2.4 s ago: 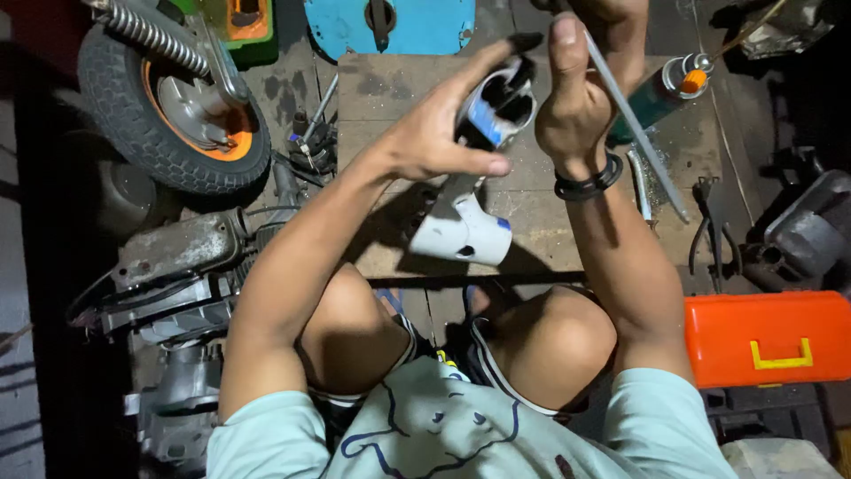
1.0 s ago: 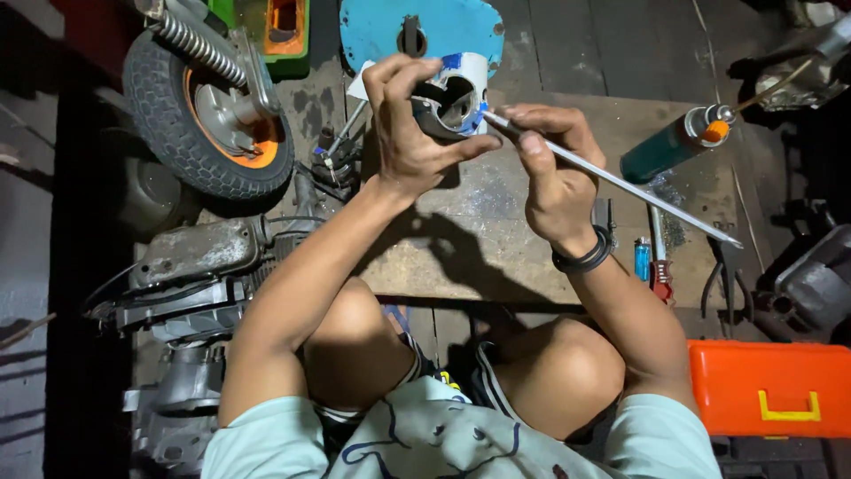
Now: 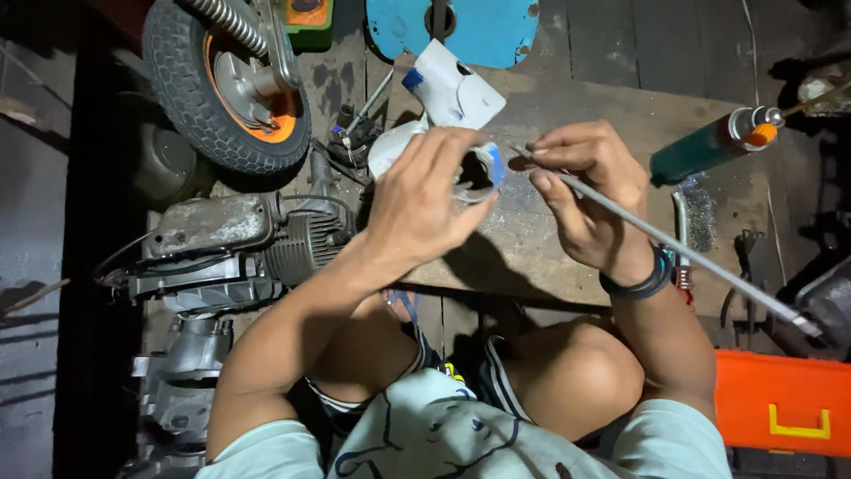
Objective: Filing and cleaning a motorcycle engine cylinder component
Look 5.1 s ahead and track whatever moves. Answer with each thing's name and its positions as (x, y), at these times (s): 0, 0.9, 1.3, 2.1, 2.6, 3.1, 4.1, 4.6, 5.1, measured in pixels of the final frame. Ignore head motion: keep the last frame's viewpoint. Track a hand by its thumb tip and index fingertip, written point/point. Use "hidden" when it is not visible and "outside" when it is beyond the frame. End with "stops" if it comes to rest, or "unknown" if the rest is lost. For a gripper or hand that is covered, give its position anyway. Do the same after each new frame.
white metal tubular housing with blue patches: (436, 125) (465, 145) stops
long thin metal rod tool: (658, 236) (695, 254) (722, 270) (721, 289) (719, 294) (715, 296) (682, 280) (715, 294) (699, 285)
left hand: (492, 190)/(481, 136) (527, 227)/(533, 158) (534, 230)/(544, 162) (531, 231)/(544, 163) (529, 229)/(543, 162) (529, 229)/(541, 162) (528, 230)/(541, 163) (529, 232)/(540, 164) (535, 231)/(539, 164)
right hand: (536, 171)/(540, 157) (582, 189)/(584, 174) (588, 191)/(589, 189) (587, 200)/(584, 191) (594, 200)/(593, 190) (594, 200)/(589, 187) (572, 192)/(569, 185) (588, 201)/(586, 190) (574, 191)/(571, 184)

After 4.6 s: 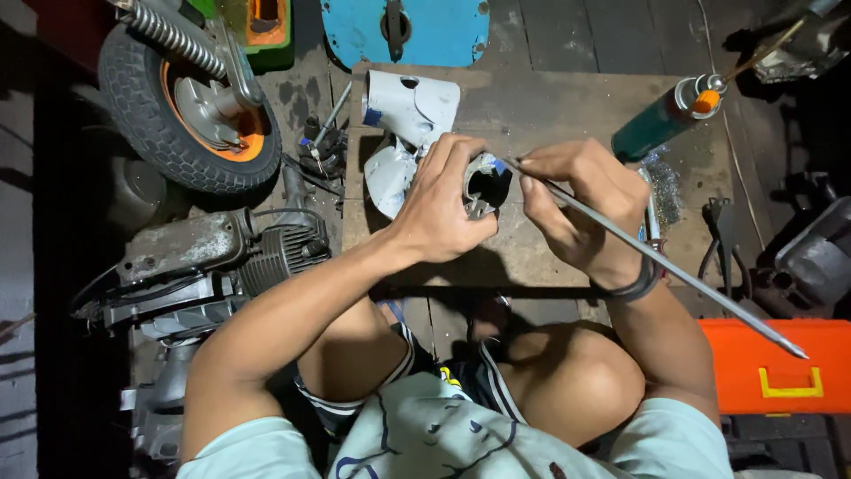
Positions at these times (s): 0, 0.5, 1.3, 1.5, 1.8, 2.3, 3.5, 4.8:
long thin metal rod tool: (652, 253) (636, 246) (646, 246) (629, 247) (630, 246) (625, 247) (644, 238) (635, 220)
right hand: (524, 177)/(523, 167) (511, 169)/(508, 163) (524, 170)/(518, 170) (511, 175)/(510, 173) (514, 178)/(513, 175) (510, 177)/(506, 171) (519, 168)/(518, 160) (505, 167)/(504, 166)

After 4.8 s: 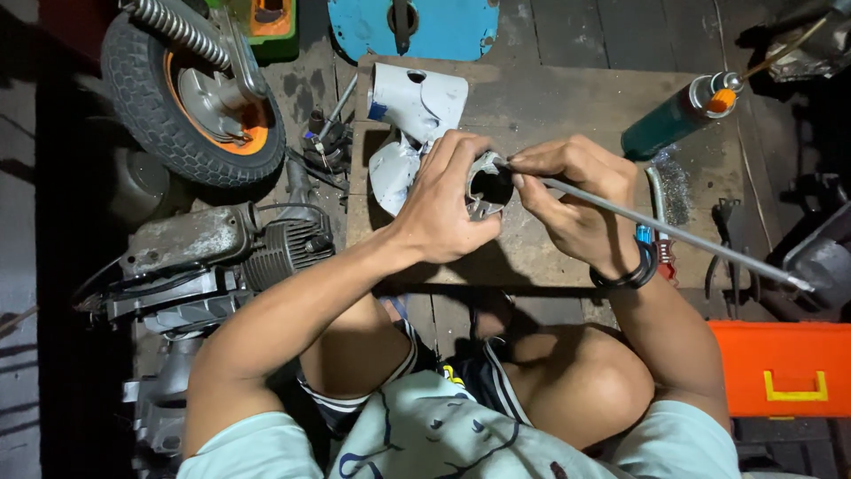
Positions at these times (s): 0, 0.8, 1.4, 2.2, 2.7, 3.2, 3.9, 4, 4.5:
long thin metal rod tool: (649, 224) (676, 201) (662, 202) (647, 201) (646, 203) (648, 221) (650, 212) (649, 214) (649, 221)

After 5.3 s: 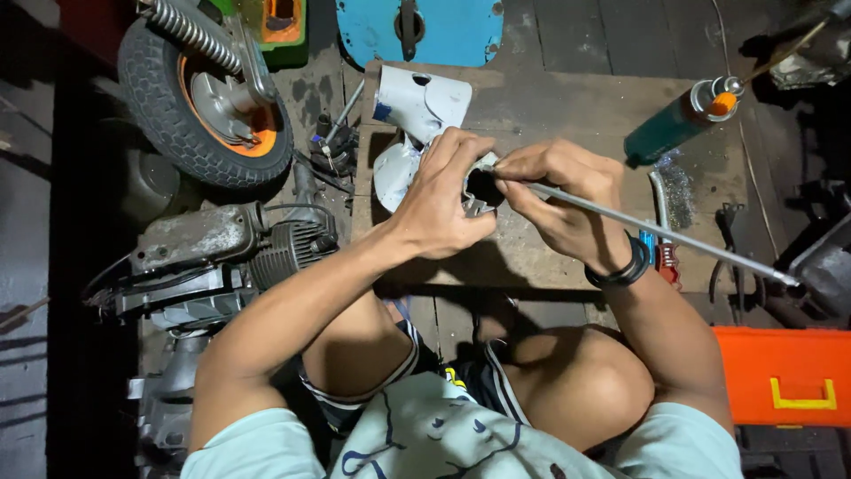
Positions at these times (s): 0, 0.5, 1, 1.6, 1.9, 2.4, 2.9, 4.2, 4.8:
long thin metal rod tool: (638, 224) (634, 227) (631, 219) (647, 170) (659, 162) (653, 160) (649, 147) (677, 175) (668, 207)
left hand: (482, 217)/(495, 151) (480, 217)/(497, 154) (481, 217)/(494, 154) (486, 219)/(495, 152) (488, 221)/(499, 153) (485, 220)/(496, 154) (485, 222)/(498, 153) (478, 204)/(482, 133) (476, 200)/(484, 133)
right hand: (501, 174)/(504, 173) (498, 179)/(504, 179) (498, 176)/(499, 174) (502, 168)/(519, 155) (499, 175)/(508, 160) (498, 180)/(505, 164) (498, 181)/(503, 165) (519, 142)/(533, 132) (511, 155)/(519, 162)

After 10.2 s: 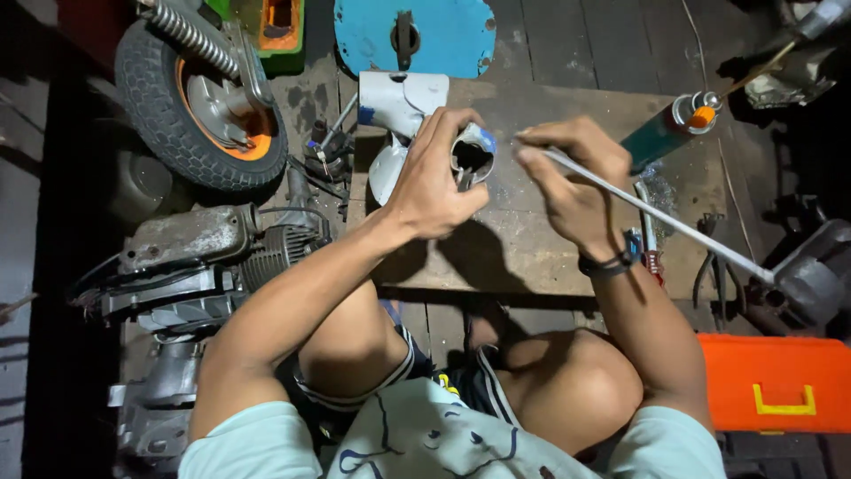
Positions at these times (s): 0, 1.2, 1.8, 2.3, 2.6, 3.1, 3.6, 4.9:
long thin metal rod tool: (641, 206) (645, 227) (653, 238) (617, 243) (615, 249) (617, 241) (619, 247) (643, 231)
left hand: (475, 189)/(481, 126) (475, 197)/(476, 135) (480, 195)/(478, 134) (472, 183)/(462, 125) (473, 182)/(463, 124) (478, 183)/(466, 123) (477, 183)/(466, 124) (485, 201)/(489, 142)
right hand: (522, 143)/(525, 140) (519, 159)/(528, 180) (520, 167)/(528, 183) (507, 161)/(513, 178) (509, 161)/(516, 180) (524, 156)/(528, 170) stops

